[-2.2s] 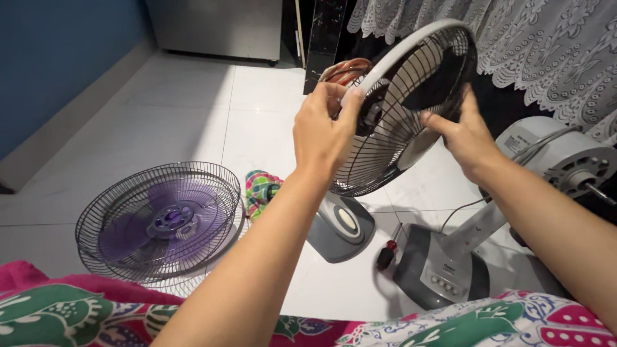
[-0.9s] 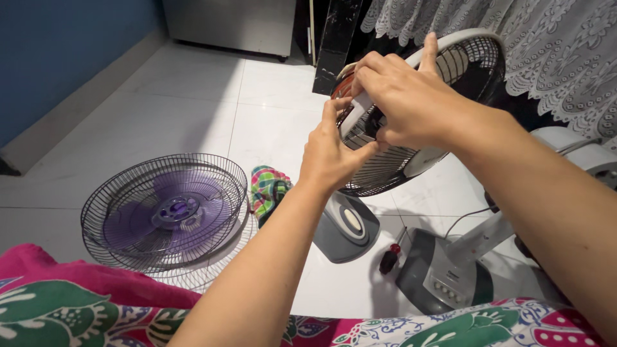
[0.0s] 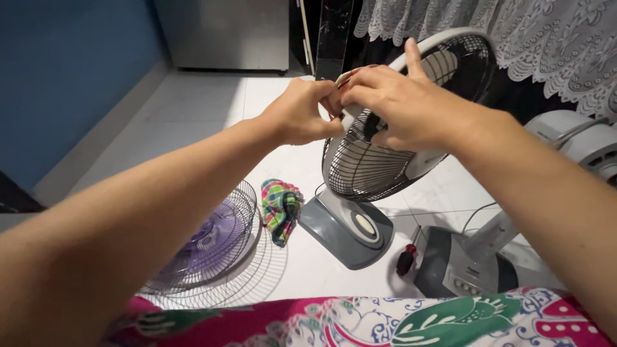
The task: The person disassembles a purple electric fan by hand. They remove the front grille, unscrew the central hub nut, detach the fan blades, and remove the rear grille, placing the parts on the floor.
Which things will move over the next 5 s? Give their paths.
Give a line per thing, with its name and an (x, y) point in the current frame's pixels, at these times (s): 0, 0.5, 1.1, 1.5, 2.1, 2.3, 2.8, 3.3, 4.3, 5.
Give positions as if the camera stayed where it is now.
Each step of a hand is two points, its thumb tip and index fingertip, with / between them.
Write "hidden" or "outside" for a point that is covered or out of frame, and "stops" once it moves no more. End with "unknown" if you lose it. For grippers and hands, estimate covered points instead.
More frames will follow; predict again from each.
black wire front grille with white rim: (410, 116) (408, 114) (407, 117) (411, 118) (364, 156) (370, 173) (375, 170) (369, 183) (326, 213) (282, 205)
stack of wire grilles with purple fan blades: (207, 236) (207, 236) (207, 236) (207, 236) (207, 236) (207, 236) (207, 236) (207, 236) (207, 236) (171, 235)
round white grille center cap: (424, 164) (424, 164) (424, 164) (424, 164) (368, 190) (361, 211) (374, 203) (370, 209) hidden hidden
left hand: (338, 129)/(335, 113) (340, 126)/(335, 112) (334, 125)/(328, 111) (337, 129)/(331, 111) (300, 93)/(297, 82) (310, 100)/(307, 98) (303, 130)/(312, 121) (301, 129)/(307, 121) (280, 142)/(271, 147) (224, 268)/(218, 261)
right hand: (384, 145)/(346, 104) (384, 145)/(346, 99) (380, 136)/(351, 98) (386, 142)/(362, 99) (398, 167)/(404, 127) (395, 161)/(401, 124) (399, 174)/(408, 149) (383, 188)/(389, 162) (352, 234)/(357, 211) (309, 234)/(317, 217)

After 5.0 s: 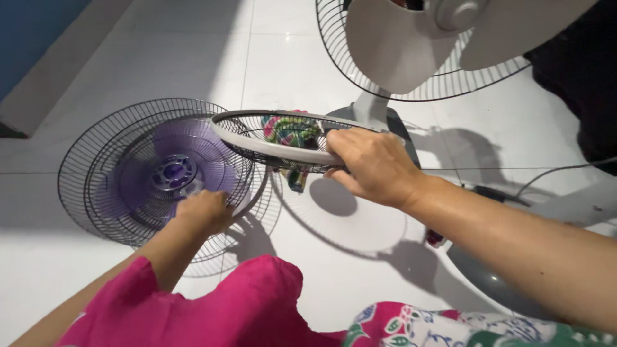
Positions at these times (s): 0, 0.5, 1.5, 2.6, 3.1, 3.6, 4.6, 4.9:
black wire front grille with white rim: (294, 140) (278, 126) (296, 148) (299, 154) (303, 161) (314, 195) (330, 205) (330, 208)
stack of wire grilles with purple fan blades: (164, 173) (162, 178) (152, 181) (124, 207) (86, 250) (87, 240) stops
round white grille center cap: hidden hidden (297, 156) (300, 161) (303, 166) (314, 200) (326, 210) (326, 212)
left hand: (232, 209)/(225, 201) (246, 203)/(260, 178) (249, 257)/(236, 225) (143, 270)/(154, 266) (171, 294)/(189, 293) (200, 184)/(209, 196) (272, 260)/(276, 247) (272, 261)/(274, 244)
right hand: (327, 176)/(338, 155) (313, 152)/(323, 128) (307, 198)/(317, 189) (319, 206)/(318, 197) (329, 224)/(328, 215) (359, 267)/(349, 265) (338, 197)/(342, 192) (338, 198)/(342, 195)

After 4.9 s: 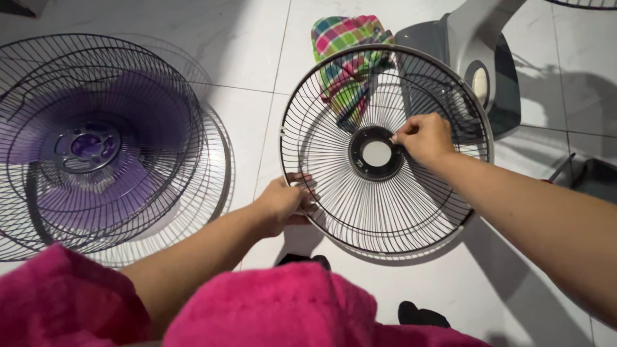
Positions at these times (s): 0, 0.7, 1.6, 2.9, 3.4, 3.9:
black wire front grille with white rim: (384, 149) (382, 145) (355, 108) (303, 54) (307, 66) (305, 68)
round white grille center cap: (377, 153) (374, 148) (371, 155) (386, 131) (400, 130) (322, 111)
left hand: (306, 201)/(310, 181) (304, 195)/(309, 172) (280, 172)/(286, 151) (268, 123)/(266, 112) (295, 136)/(298, 140) (294, 141)/(302, 148)
right hand: (396, 138)/(401, 135) (373, 163)/(369, 154) (386, 150)/(378, 144) (409, 157)/(409, 151) (430, 164)/(428, 156) (354, 136)/(346, 122)

